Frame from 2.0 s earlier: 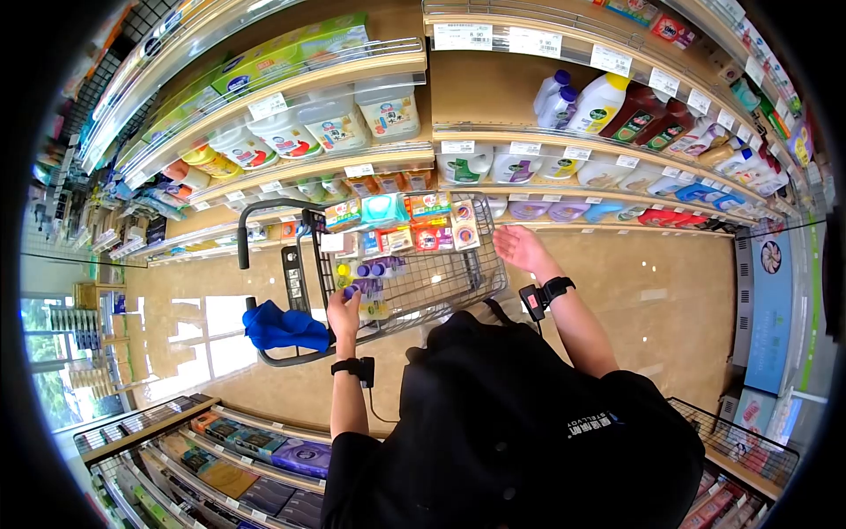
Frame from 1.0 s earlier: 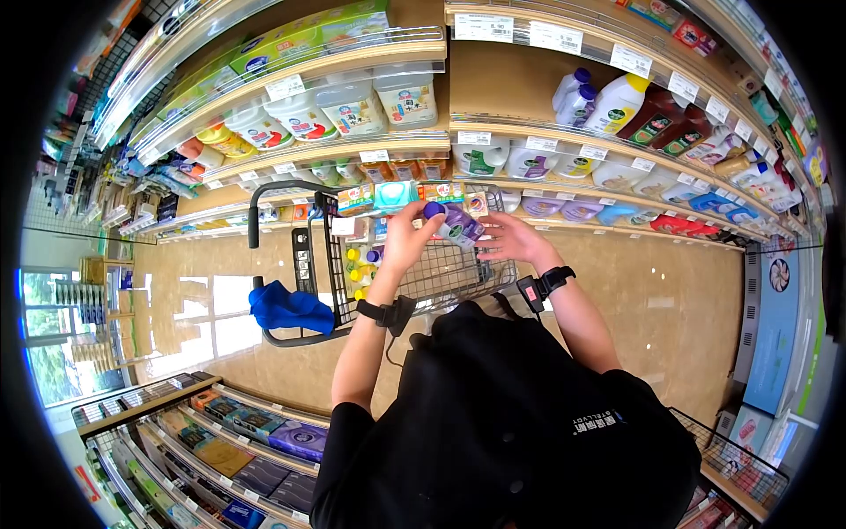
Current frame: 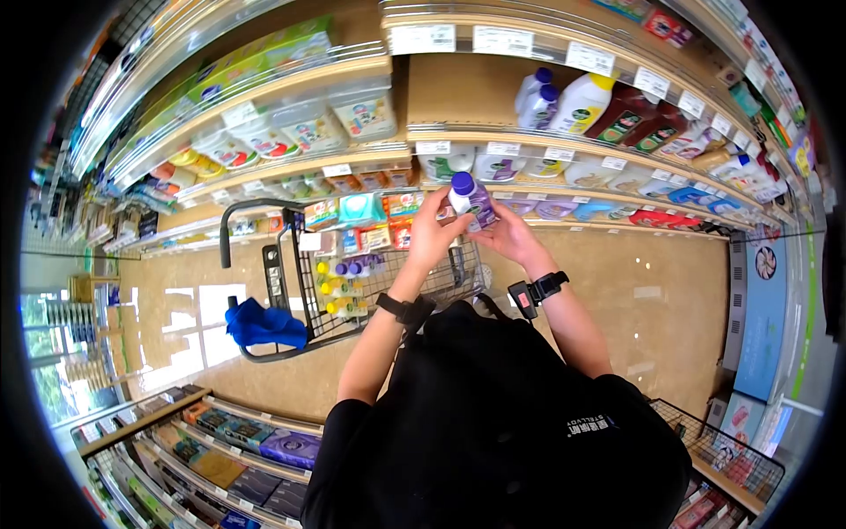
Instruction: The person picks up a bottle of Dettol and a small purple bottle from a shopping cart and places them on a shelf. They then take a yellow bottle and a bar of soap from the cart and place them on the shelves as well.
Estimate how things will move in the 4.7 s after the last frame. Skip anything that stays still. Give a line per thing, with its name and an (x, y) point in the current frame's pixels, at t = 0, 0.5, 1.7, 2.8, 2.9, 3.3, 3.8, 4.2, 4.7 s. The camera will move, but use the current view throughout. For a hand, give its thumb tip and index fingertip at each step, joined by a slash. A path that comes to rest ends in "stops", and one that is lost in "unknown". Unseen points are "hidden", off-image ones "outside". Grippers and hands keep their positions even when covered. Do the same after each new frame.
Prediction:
small purple Dettol bottle: (472, 201) (510, 166) (509, 103) (507, 89) stops
left hand: (471, 218)/(453, 187) (515, 185)/(497, 160) (511, 115)/(499, 91) (506, 102)/(490, 87) (500, 108)/(482, 91) (486, 144)/(475, 130) (424, 208)/(417, 198) (380, 261)/(375, 256) (359, 295)/(351, 291)
right hand: (495, 202)/(477, 202) (532, 169)/(515, 169) (584, 158)/(566, 161) (581, 156)/(565, 159) (578, 156)/(562, 160) (549, 161)/(536, 166) (514, 170)/(501, 178) (482, 185)/(471, 193) (461, 221)/(453, 227)

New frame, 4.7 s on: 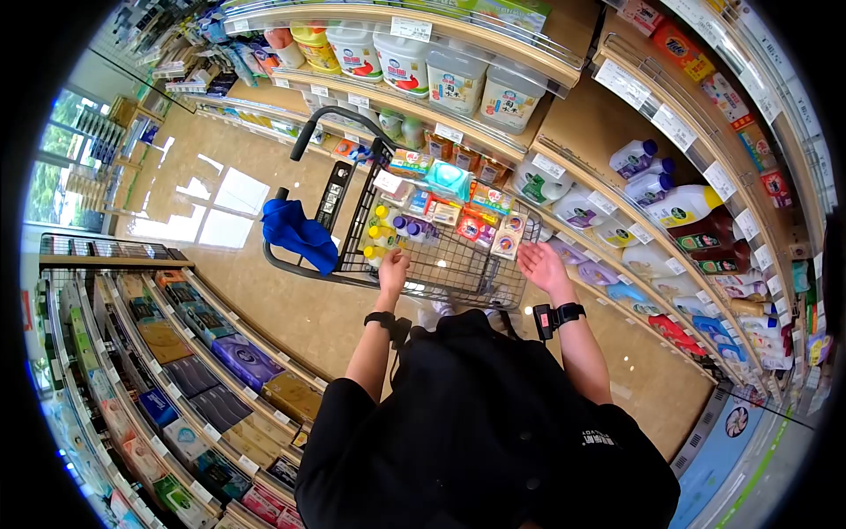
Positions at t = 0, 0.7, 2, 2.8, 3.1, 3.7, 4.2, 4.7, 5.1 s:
small purple Dettol bottle: (423, 231) (424, 230) (466, 224) (557, 257) (570, 259) (602, 242) (640, 179) (640, 173) (632, 173)
left hand: (407, 255)/(399, 248) (424, 237)/(410, 221) (465, 229)/(455, 216) (564, 253)/(571, 236) (579, 265)/(590, 240) (598, 254)/(602, 230) (636, 191)/(635, 172) (637, 184)/(637, 164) (629, 184)/(630, 164)
right hand: (538, 242)/(528, 244) (563, 268)/(552, 268) (565, 261)/(554, 261) (569, 254)/(552, 251) (580, 254)/(560, 249) (617, 248)/(600, 240) (649, 255)/(630, 245) (660, 264)/(640, 256) (661, 269)/(643, 261)

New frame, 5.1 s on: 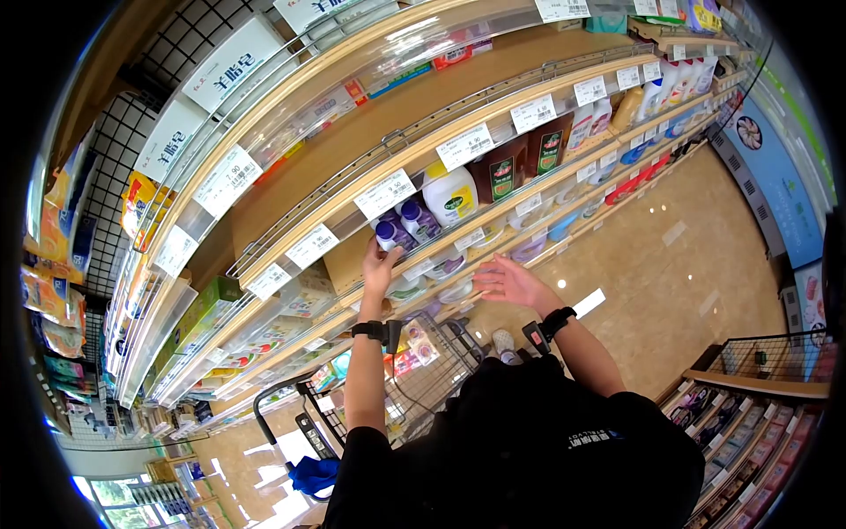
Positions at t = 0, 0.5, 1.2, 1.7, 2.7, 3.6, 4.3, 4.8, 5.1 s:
small purple Dettol bottle: (365, 409) (365, 409) (365, 409) (365, 409) (365, 409) (366, 407) (369, 410) (370, 388) (378, 376)
left hand: (400, 248)/(387, 231) (395, 248)/(385, 235) (391, 254)/(373, 244) (374, 312)/(371, 304) (375, 414)/(376, 411) (367, 409)/(358, 408) (368, 409)/(361, 411) (362, 392)/(353, 388) (369, 381)/(358, 372)
right hand: (498, 254)/(482, 268) (501, 257)/(485, 271) (502, 270)/(486, 284) (482, 291)/(469, 303) (418, 352)/(416, 363) (437, 343)/(435, 352) (432, 342)/(429, 351) (425, 339)/(422, 349) (421, 340)/(419, 347)

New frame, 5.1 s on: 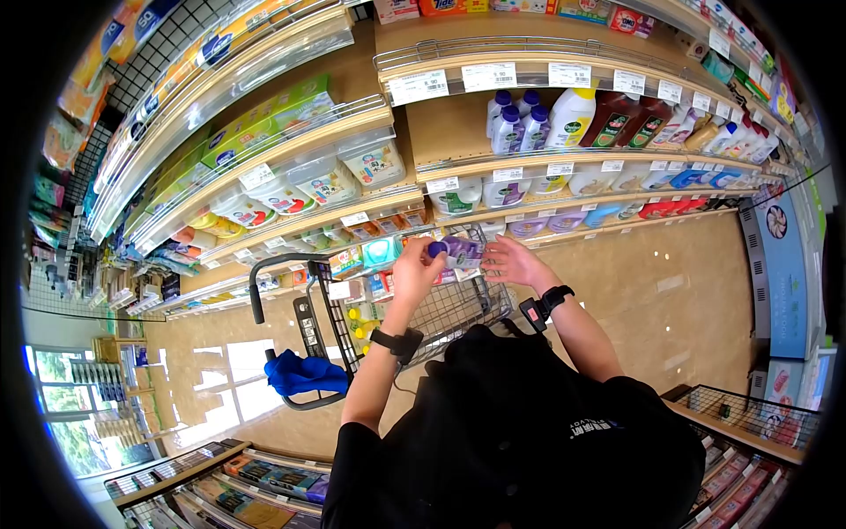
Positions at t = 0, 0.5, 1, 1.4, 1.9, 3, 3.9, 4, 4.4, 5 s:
small purple Dettol bottle: (456, 251) (486, 246) (502, 218) (486, 166) (474, 131) (482, 134) stops
left hand: (442, 255)/(432, 242) (484, 247)/(474, 229) (509, 230)/(491, 208) (493, 170)/(479, 166) (482, 133)/(463, 124) (488, 139)/(473, 119) (445, 199)/(434, 189) (438, 212)/(428, 204) (406, 275)/(400, 269) (382, 345)/(377, 344)
right hand: (499, 236)/(486, 247) (501, 231)/(483, 239) (521, 208)/(501, 211) (542, 189)/(519, 199) (566, 179)/(545, 188) (570, 183)/(550, 193) (544, 187)/(526, 200) (540, 190)/(523, 202) (517, 205)/(505, 218) (476, 251)/(469, 264)

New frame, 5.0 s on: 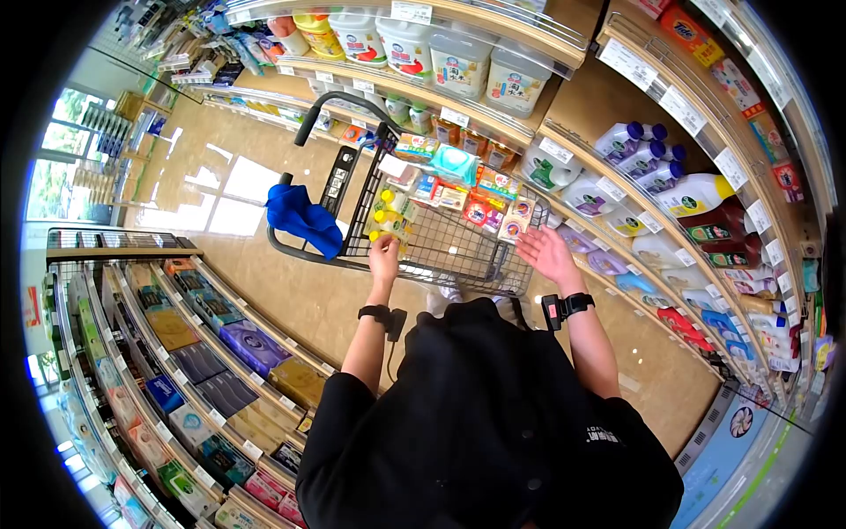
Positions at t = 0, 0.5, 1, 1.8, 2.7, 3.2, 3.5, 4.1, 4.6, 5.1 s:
small yellow Dettol bottle: (385, 239) (384, 239) (390, 241) (398, 246) (493, 239) (546, 211) (575, 158) (595, 109) (596, 121) (598, 124)
left hand: (397, 241)/(391, 237) (390, 246)/(370, 230) (389, 243)/(378, 233) (402, 250)/(388, 244) (491, 227)/(480, 221) (549, 225)/(546, 206) (578, 176)/(577, 151) (595, 121)/(595, 101) (595, 129)/(594, 106) (598, 134)/(596, 111)
right hand: (544, 226)/(529, 231) (543, 233)/(529, 237) (558, 238)/(545, 242) (556, 237)/(542, 240) (512, 229)/(491, 234) (568, 213)/(547, 203) (590, 212)/(564, 208) (617, 232)/(593, 226) (632, 240)/(609, 233) (624, 230)/(601, 225)

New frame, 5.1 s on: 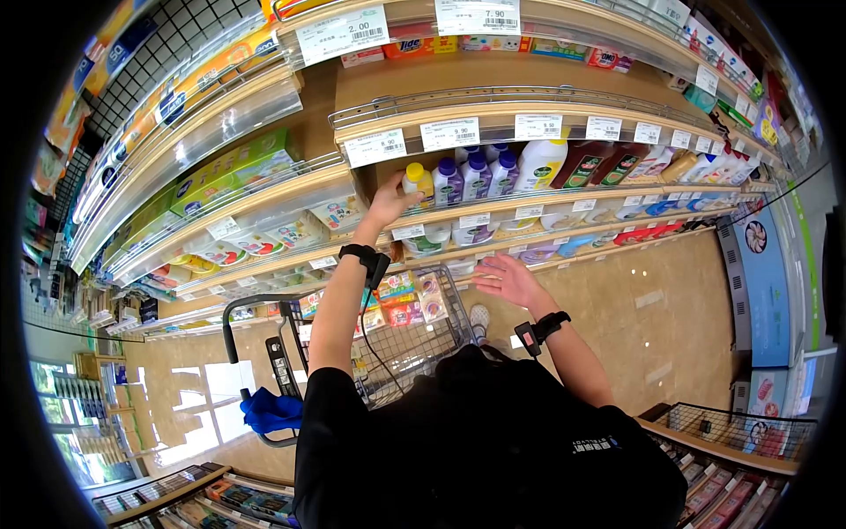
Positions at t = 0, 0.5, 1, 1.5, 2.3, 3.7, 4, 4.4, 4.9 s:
small yellow Dettol bottle: (335, 375) (335, 375) (335, 375) (335, 375) (335, 375) (333, 379) (334, 368) (339, 354) (349, 337)
left hand: (421, 196)/(410, 174) (394, 217)/(374, 194) (359, 300)/(348, 286) (355, 368)/(348, 362) (340, 379)/(331, 378) (335, 381)/(325, 381) (325, 371)/(319, 367) (317, 352)/(315, 345) (336, 338)/(337, 325)
right hand: (501, 253)/(483, 261) (489, 259)/(472, 267) (467, 282)/(455, 292) (452, 289)/(444, 302) (438, 297)/(431, 309) (432, 317)/(426, 325) (412, 318)/(408, 324) (370, 341)/(366, 334) (371, 349)/(366, 329)

